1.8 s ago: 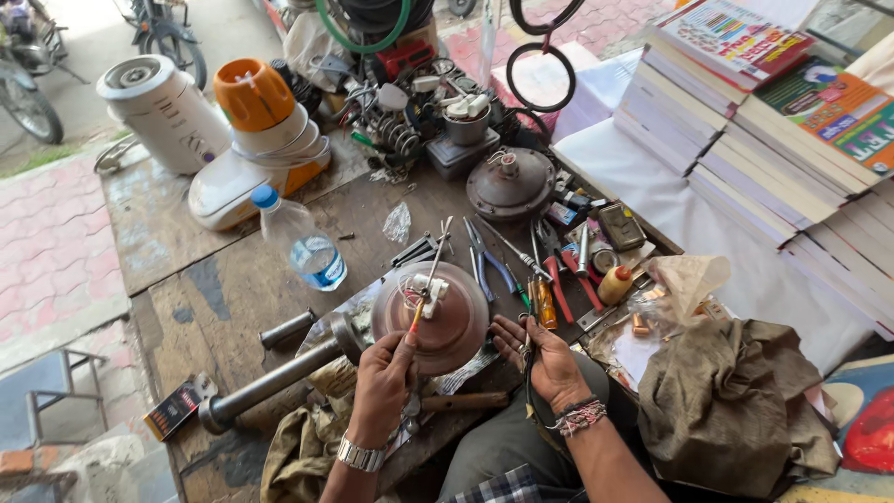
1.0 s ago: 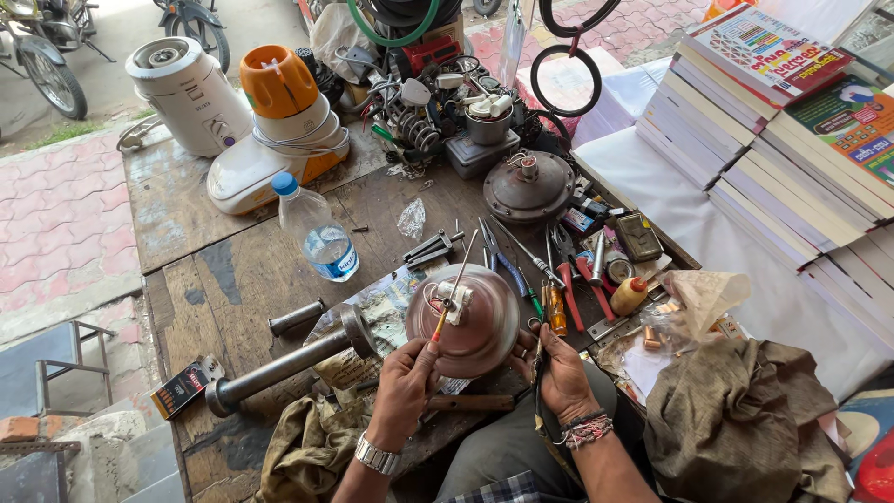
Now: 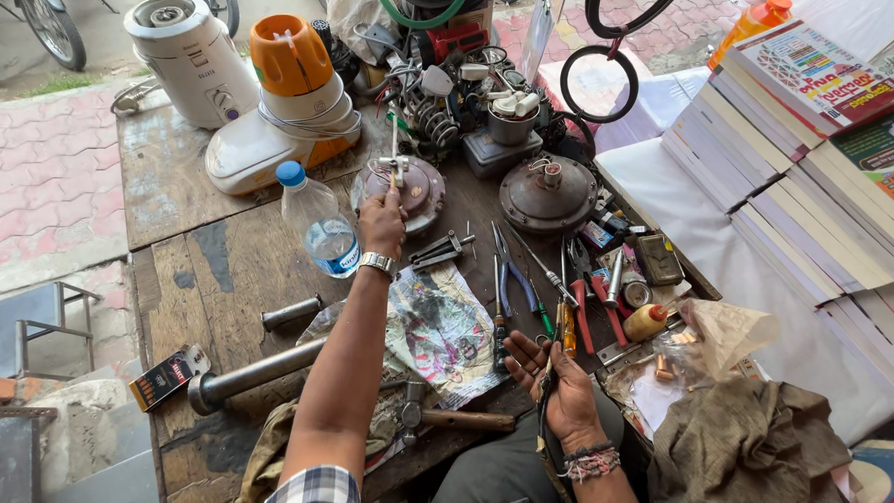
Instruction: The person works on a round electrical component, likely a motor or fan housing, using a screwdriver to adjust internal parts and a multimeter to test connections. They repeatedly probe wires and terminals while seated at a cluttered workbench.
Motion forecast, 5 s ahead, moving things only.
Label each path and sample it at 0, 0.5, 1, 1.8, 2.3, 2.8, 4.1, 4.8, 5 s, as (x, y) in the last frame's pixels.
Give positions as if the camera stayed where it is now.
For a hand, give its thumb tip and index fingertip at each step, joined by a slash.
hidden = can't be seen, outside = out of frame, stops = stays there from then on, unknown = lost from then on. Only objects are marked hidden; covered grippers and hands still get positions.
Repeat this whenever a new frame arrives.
reddish fan motor housing with white connector: (398, 196) (389, 180) stops
thin red and yellow tester screwdriver: (394, 165) (443, 343) (491, 277) stops
black test probe leads: (550, 370) (546, 378) (632, 396) (591, 417) outside outside hidden hidden hidden
hammer with wooden handle: (450, 418) (450, 418) (450, 418) (450, 418) (450, 418) (450, 418) (467, 338) (517, 330) (517, 330)
left hand: (395, 179)/(407, 198) (445, 357)/(451, 362) (595, 452)/(591, 428) (600, 488)/(602, 477) outside outside (401, 379)/(392, 357) (435, 409)/(409, 363) (433, 408)/(406, 362)
right hand: (561, 342)/(544, 345) (558, 348)/(544, 348) (620, 411)/(603, 383) unknown

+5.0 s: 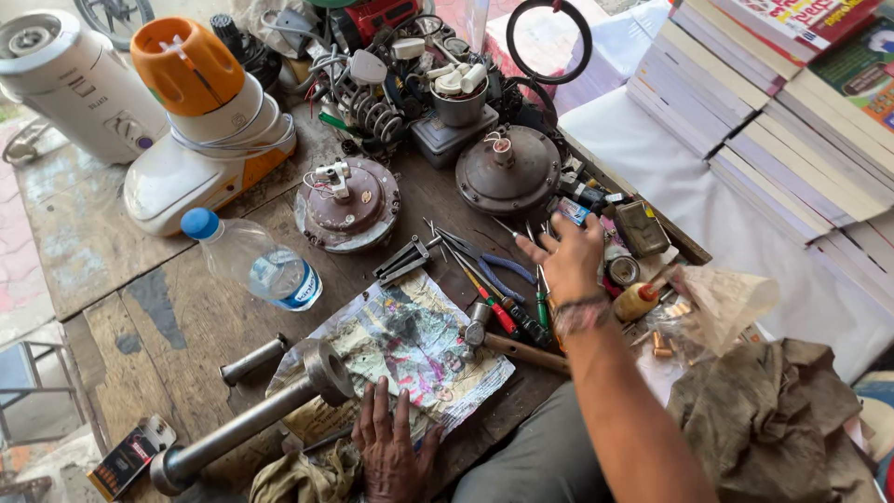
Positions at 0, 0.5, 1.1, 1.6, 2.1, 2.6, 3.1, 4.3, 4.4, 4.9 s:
dark brown fan motor housing: (507, 169) (506, 168) (488, 193) (411, 351) stops
flanged steel pipe stand: (251, 419) (251, 419) (251, 419) (251, 419) (247, 408) (145, 421) (155, 433) stops
small black and orange box: (130, 458) (130, 458) (130, 458) (130, 458) (130, 458) (130, 458) hidden (333, 308) (335, 308) (288, 331)
left hand: (438, 427)/(402, 389) (440, 427)/(403, 388) (439, 424)/(402, 384) (388, 414)/(329, 397) (220, 375)/(241, 364) (175, 383)/(156, 389) (170, 453)/(154, 420) (339, 348)/(327, 325) (340, 338)/(320, 312) (278, 355)/(263, 324)
right hand: (546, 217)/(572, 212) (498, 194)/(488, 201) (497, 213)/(487, 222) (446, 378)/(446, 372) (472, 372)/(481, 396) (484, 365)/(485, 384) (490, 366)/(492, 386) (481, 369)/(483, 389) stops

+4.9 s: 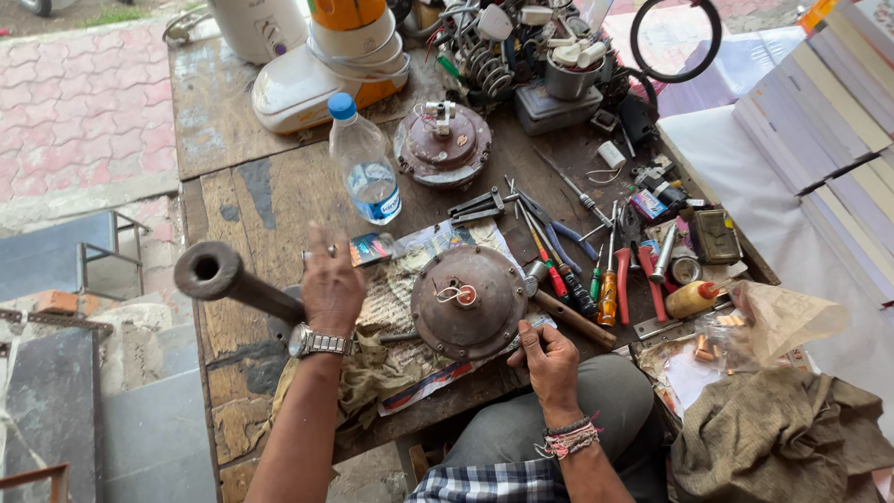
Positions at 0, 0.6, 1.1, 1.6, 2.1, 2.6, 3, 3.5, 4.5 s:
hammer with wooden handle: (567, 313) (559, 302) (590, 298) (596, 293) stops
small black and orange box: (366, 249) (389, 265) stops
black-handled screwdriver: (573, 282) (573, 282) (573, 282) (600, 265) (621, 291) (584, 250) (611, 259) (608, 258) (588, 242)
left hand: (352, 267)/(346, 237) (475, 323)/(425, 275) (427, 330)/(404, 311) (425, 286)/(427, 272) (427, 281)/(423, 253) (427, 279)/(426, 252) (432, 283)/(437, 258) stops
right hand: (524, 326)/(520, 343) (557, 322)/(567, 305) (585, 309)/(601, 303) (600, 281)/(615, 259) (612, 298)/(635, 260) (561, 259)/(622, 221) (586, 272)/(661, 230) (581, 274)/(646, 232) (601, 207)/(596, 224)

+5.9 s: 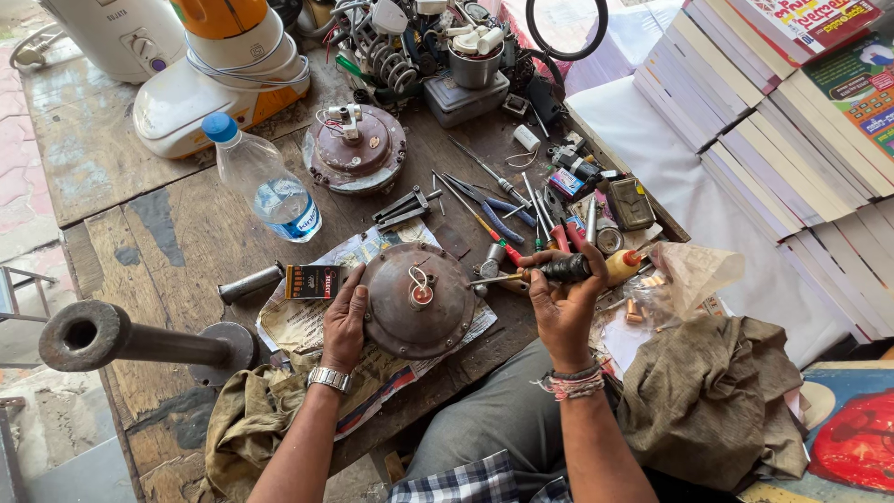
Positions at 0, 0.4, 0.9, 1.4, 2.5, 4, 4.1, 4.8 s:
black-handled screwdriver: (552, 271) (543, 261) (546, 256) (532, 260) (522, 249) (510, 267) stops
right hand: (532, 274)/(578, 239) (528, 269)/(557, 233) (531, 264)/(557, 227) (553, 240)/(549, 230) (541, 227)/(527, 245) (508, 259)/(525, 244) (509, 263)/(511, 242) (506, 255)/(513, 235)

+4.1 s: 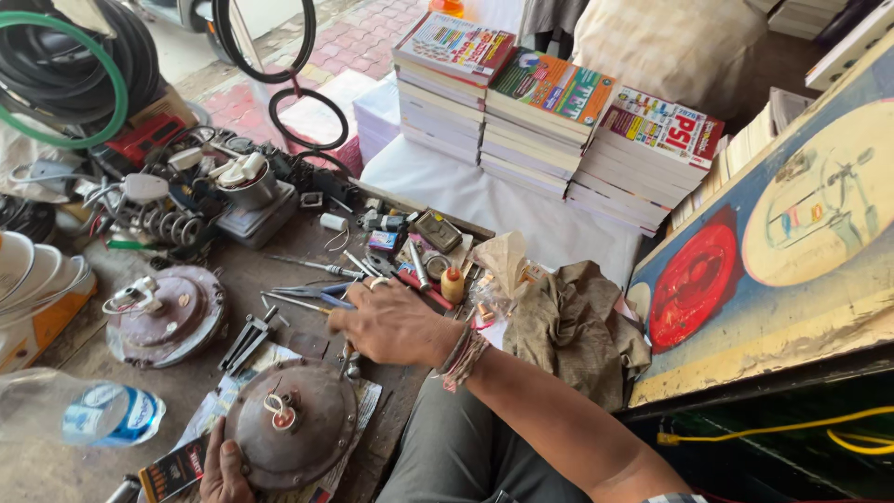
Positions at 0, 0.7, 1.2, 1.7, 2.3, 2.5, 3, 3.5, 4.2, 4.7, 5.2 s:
dark brown fan motor housing: (291, 422) (294, 422) (298, 418) (298, 418) (308, 419) (309, 419) (311, 417) (312, 418) (315, 419) (320, 424) (321, 423)
black-handled screwdriver: (348, 347) (347, 349) (350, 329) (351, 319) (393, 329) (392, 329) (384, 325) (361, 329) (356, 334) (364, 340) (350, 339)
left hand: (227, 434)/(222, 412) (228, 439)/(224, 415) (234, 438)/(224, 412) (243, 446)/(223, 427) (241, 446)/(240, 433) (246, 450)/(244, 436) (246, 445)/(243, 428) (248, 446)/(242, 427) (251, 448)/(246, 428) (257, 444)/(246, 421) (257, 438)/(248, 415)
right hand: (341, 341)/(336, 322) (332, 337)/(334, 316) (342, 341)/(331, 298) (339, 330)/(340, 276) (380, 339)/(391, 282) (385, 343)/(380, 293) (376, 344)/(380, 289) (354, 347)/(351, 299) (348, 349)/(343, 300) (365, 310)/(367, 310) (352, 300)/(343, 313)

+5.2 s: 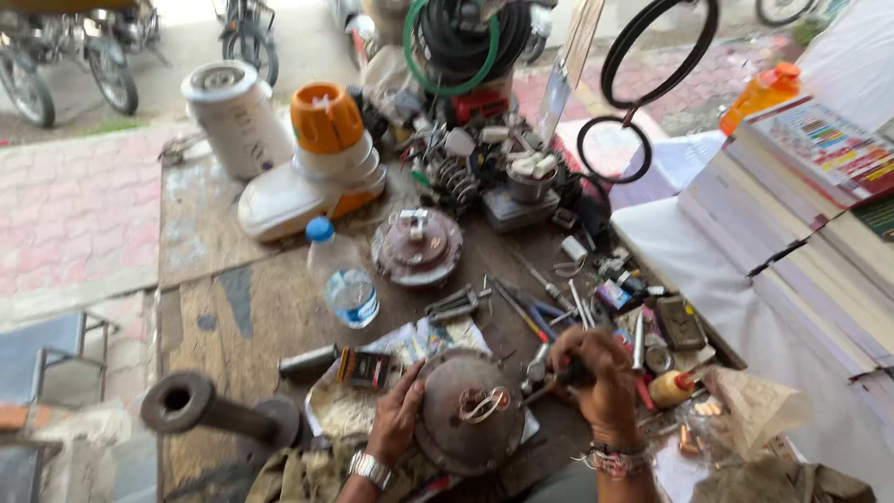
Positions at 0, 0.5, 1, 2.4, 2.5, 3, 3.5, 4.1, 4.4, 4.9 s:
black-handled screwdriver: (567, 376) (552, 354) (568, 377) (579, 381) (574, 382) (586, 377) (583, 383) (585, 376) (581, 381) (598, 365)
right hand: (592, 344)/(574, 349) (553, 364)/(558, 365) (554, 359)/(588, 346) (608, 344)/(595, 350) (591, 352)/(577, 366) (568, 382)/(584, 366) (586, 369)/(601, 355) (562, 382)/(573, 356) (558, 383)/(569, 347) (571, 368)/(633, 324)

